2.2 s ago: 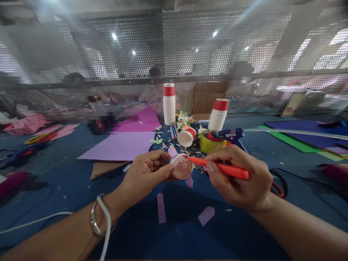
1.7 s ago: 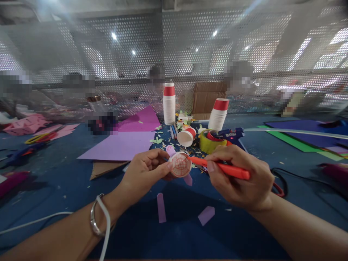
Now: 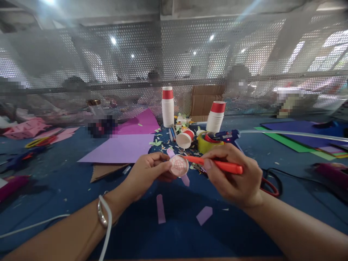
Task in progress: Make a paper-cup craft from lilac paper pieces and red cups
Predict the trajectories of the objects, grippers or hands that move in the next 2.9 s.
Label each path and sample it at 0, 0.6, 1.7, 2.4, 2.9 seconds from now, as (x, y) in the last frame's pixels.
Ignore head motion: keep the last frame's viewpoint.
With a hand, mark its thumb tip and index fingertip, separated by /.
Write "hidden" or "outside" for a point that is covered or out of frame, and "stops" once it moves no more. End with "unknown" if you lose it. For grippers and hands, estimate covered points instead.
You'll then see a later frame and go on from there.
round paper cup base with lilac strip: (179, 166) (166, 151) (163, 152) (166, 154) (171, 165)
red marker pen: (215, 165) (197, 154) (173, 219) (185, 184) (185, 184)
left hand: (175, 163)/(172, 164) (163, 149)/(161, 150) (163, 147)/(161, 150) (164, 151)/(161, 153) (173, 162)/(171, 162)
right hand: (205, 160)/(206, 163) (193, 155)/(192, 154) (173, 220)/(179, 209) (180, 171)/(186, 175) (175, 170)/(184, 175)

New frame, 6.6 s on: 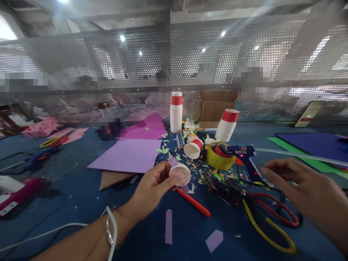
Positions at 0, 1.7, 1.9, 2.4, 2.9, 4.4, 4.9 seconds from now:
round paper cup base with lilac strip: (180, 175) (177, 177) (180, 177) (179, 178) (175, 174) (203, 176) (204, 180)
blue hot glue gun: (241, 152) hidden (226, 168) (226, 163) (229, 164) (226, 169) (228, 172)
left hand: (180, 176)/(178, 175) (174, 169)/(182, 169) (176, 170)/(181, 173) (182, 176)/(181, 173) (180, 175)/(180, 170) (202, 173)/(207, 172) (203, 179)/(210, 174)

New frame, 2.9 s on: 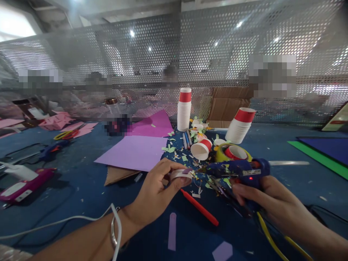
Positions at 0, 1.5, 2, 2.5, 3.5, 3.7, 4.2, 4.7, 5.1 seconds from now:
round paper cup base with lilac strip: (181, 175) (213, 181) (214, 185) (216, 184) (214, 182) (206, 170) (193, 165) (191, 165) (189, 164)
blue hot glue gun: (243, 170) (240, 174) (244, 178) (249, 179) (248, 170) (251, 169) (251, 172) stops
left hand: (187, 177)/(187, 172) (213, 178)/(218, 177) (213, 185)/(221, 180) (219, 187)/(222, 179) (215, 173)/(211, 177) (204, 163)/(204, 166) (191, 162)/(191, 158) stops
right hand: (231, 182)/(242, 205) (222, 184)/(229, 201) (224, 186)/(228, 201) (224, 187)/(230, 200) (228, 177)/(231, 192) (233, 174)/(237, 195) (235, 178)/(243, 205) stops

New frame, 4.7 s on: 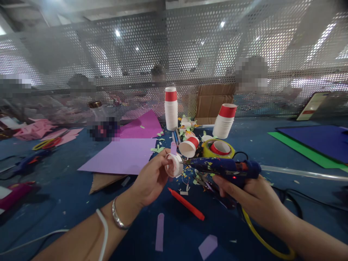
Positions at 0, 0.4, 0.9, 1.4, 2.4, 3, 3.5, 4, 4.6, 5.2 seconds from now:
round paper cup base with lilac strip: (174, 165) (172, 165) (170, 165) (170, 166) (172, 161) (172, 162) (171, 163) (171, 162) (170, 163) (156, 173)
blue hot glue gun: (229, 169) (228, 169) (226, 170) (226, 170) (230, 174) (229, 175) (230, 175) (229, 175) (242, 150) (246, 138)
left hand: (173, 162)/(172, 160) (173, 162)/(171, 159) (172, 161)/(170, 160) (170, 162)/(171, 160) (170, 163)/(169, 161) (171, 163)/(169, 161) (170, 164)/(168, 164) (169, 163)/(167, 163) (168, 156)/(167, 160) (156, 163)/(156, 171)
right hand: (216, 177)/(224, 200) (214, 177)/(224, 199) (214, 176)/(224, 199) (214, 177)/(226, 199) (215, 180)/(210, 181) (216, 180)/(213, 180) (218, 179)/(215, 184) (218, 179)/(215, 184) (225, 157)/(241, 174) (240, 147)/(251, 154)

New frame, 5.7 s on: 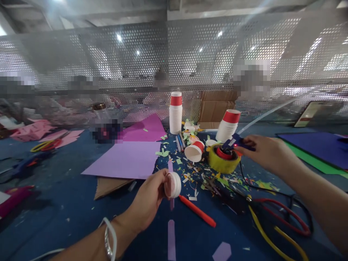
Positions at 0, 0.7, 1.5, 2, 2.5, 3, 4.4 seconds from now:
round paper cup base with lilac strip: (172, 185) (176, 193) (174, 192) (175, 193) (183, 213) (179, 206) (168, 191)
blue hot glue gun: (234, 144) (236, 145) (241, 149) (244, 149) stops
light green paper leaf: (160, 154) (160, 154) (160, 154) (160, 154) (160, 154) hidden (185, 184)
left hand: (170, 173)/(168, 187) (172, 186)/(170, 191) (171, 185)/(170, 192) (171, 186)/(170, 193) (175, 200)/(175, 206) (171, 196)/(170, 201) (170, 176)/(175, 186)
right hand: (236, 147)/(242, 146) (240, 147)/(248, 150) (246, 153)/(251, 157) unknown

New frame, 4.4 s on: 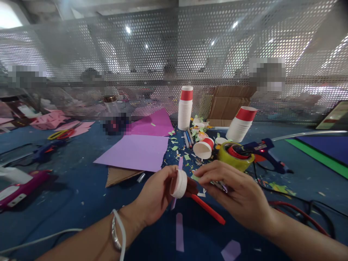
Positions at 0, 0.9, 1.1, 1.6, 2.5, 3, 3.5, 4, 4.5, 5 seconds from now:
round paper cup base with lilac strip: (178, 183) (182, 197) (182, 198) (183, 199) (184, 195) (185, 194) (172, 177) (172, 177) (178, 174) (181, 176)
light green paper leaf: (196, 178) (194, 195) (194, 197) (196, 197) (196, 193) (197, 195) (181, 167) (182, 166) (186, 166) (192, 170)
left hand: (180, 169)/(185, 180) (189, 182)/(193, 187) (190, 179)/(196, 194) (191, 181)/(190, 190) (182, 182)/(186, 188) (183, 181)/(190, 190) (173, 164)/(183, 170) (175, 162)/(185, 170) (175, 162)/(179, 164) (181, 170)/(182, 170)
right hand: (203, 183)/(200, 186) (205, 199)/(197, 205) (206, 202)/(199, 206) (207, 205)/(199, 209) (197, 196)/(196, 183) (196, 201)/(198, 186) (200, 175)/(200, 171) (197, 177)/(198, 178) (198, 176)/(200, 178) (195, 183)/(197, 185)

